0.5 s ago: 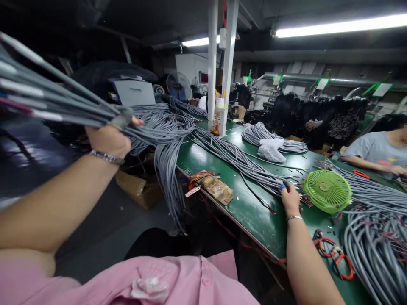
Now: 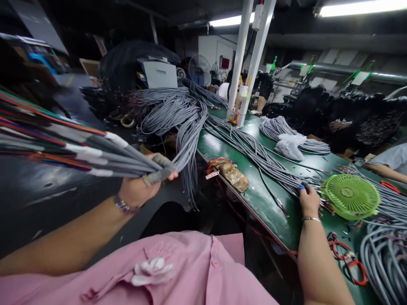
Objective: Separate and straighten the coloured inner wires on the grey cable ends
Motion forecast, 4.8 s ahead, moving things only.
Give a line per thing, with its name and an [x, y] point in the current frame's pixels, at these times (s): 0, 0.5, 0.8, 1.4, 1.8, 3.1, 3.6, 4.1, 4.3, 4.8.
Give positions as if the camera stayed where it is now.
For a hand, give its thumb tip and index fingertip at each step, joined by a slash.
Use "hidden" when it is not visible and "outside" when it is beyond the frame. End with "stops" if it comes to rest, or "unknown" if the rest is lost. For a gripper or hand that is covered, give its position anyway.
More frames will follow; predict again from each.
bundle of grey cables with coloured wire ends: [141, 165] [184, 181] [185, 182] [182, 188] [185, 192] [176, 192] [176, 186] [182, 182] [180, 182] [181, 185]
left hand: [170, 174]/[171, 172] [192, 192]/[191, 194] [191, 195]/[194, 195] [185, 198]/[194, 196] [188, 199]/[198, 196] [162, 187]/[166, 188] [158, 178]/[162, 187] unknown

